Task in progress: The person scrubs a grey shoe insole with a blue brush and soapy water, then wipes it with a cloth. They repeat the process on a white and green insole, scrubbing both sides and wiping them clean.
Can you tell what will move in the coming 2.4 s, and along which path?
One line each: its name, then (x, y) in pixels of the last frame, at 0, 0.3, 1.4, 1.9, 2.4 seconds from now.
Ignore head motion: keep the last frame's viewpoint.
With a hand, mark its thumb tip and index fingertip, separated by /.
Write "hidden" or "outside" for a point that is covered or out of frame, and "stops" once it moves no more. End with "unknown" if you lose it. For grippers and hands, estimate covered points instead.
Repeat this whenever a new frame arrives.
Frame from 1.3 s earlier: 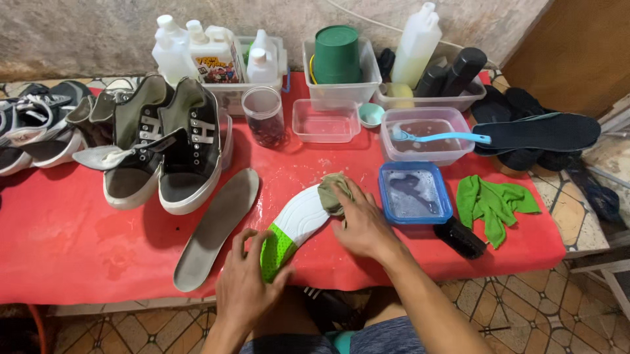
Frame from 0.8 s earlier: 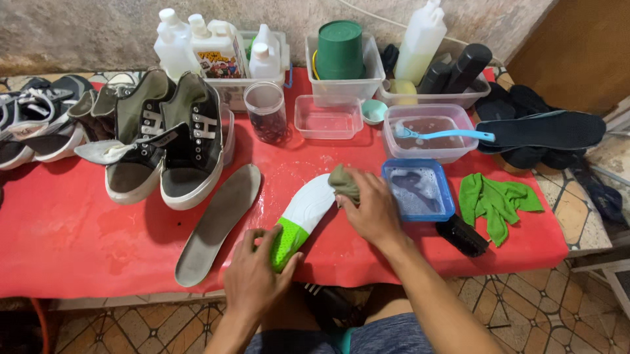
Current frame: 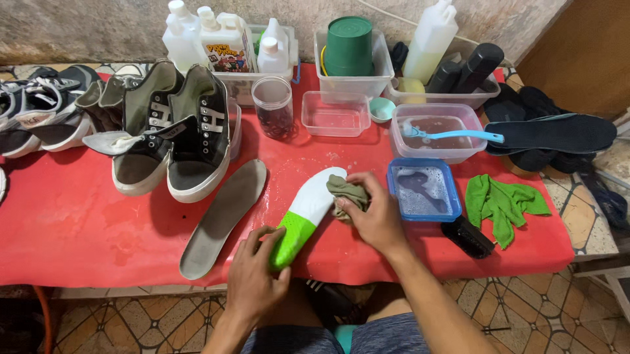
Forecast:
white and green insole: (305, 213) (305, 212) (305, 215) (311, 224) (311, 227)
olive green cloth: (348, 196) (318, 210) (347, 187) (335, 174) (331, 193)
left hand: (283, 270)/(282, 229) (279, 268)/(286, 227) (263, 268)/(281, 228) stops
right hand: (337, 201)/(344, 181) (314, 217)/(308, 205) (366, 200)/(346, 176) (344, 183)/(324, 178) (351, 205)/(323, 194)

